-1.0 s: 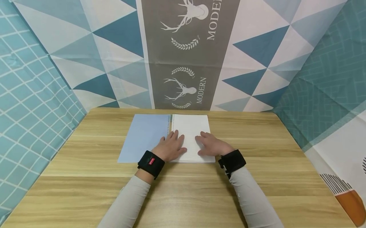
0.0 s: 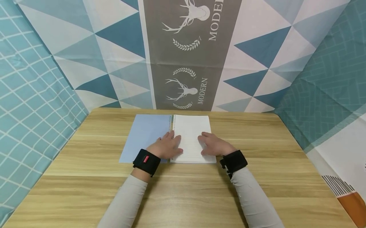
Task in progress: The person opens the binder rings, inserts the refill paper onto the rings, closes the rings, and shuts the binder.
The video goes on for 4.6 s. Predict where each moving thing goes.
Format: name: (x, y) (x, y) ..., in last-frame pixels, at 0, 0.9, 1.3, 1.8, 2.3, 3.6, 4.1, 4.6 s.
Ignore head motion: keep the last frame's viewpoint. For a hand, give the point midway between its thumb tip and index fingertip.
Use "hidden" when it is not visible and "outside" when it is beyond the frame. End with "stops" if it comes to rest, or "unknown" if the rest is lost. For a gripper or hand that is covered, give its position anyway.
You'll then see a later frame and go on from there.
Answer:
left hand: (178, 143) (162, 143) (162, 145) (163, 146) (165, 146) (166, 145) stops
right hand: (197, 147) (172, 154) stops

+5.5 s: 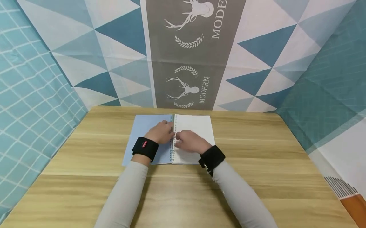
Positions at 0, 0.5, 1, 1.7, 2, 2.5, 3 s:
left hand: (169, 129) (168, 126) (170, 125) (171, 125) (170, 121) stops
right hand: (172, 143) (173, 132) (172, 126) (171, 125) (174, 122) stops

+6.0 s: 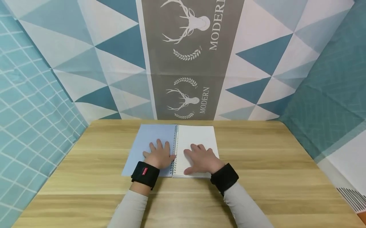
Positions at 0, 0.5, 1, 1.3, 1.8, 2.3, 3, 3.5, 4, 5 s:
light blue ring binder with white paper: (174, 150) (174, 150) (174, 150) (174, 150) (175, 151) (175, 151) (174, 152) (174, 153) (174, 153) (182, 153)
left hand: (167, 149) (172, 158) (171, 170) (171, 170) (167, 171) (153, 157) (119, 158) (125, 149) (147, 154) (145, 141)
right hand: (181, 164) (183, 164) (184, 163) (183, 164) (183, 165) (183, 165) (183, 166) (183, 167) (182, 167) (190, 149)

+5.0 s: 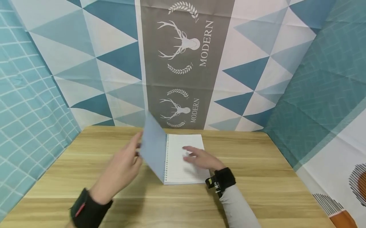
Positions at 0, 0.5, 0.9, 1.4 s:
light blue ring binder with white paper: (172, 156) (187, 155) (184, 157) (177, 159)
left hand: (138, 144) (175, 161) (171, 166) (164, 148)
right hand: (180, 154) (200, 147) (192, 165) (187, 146)

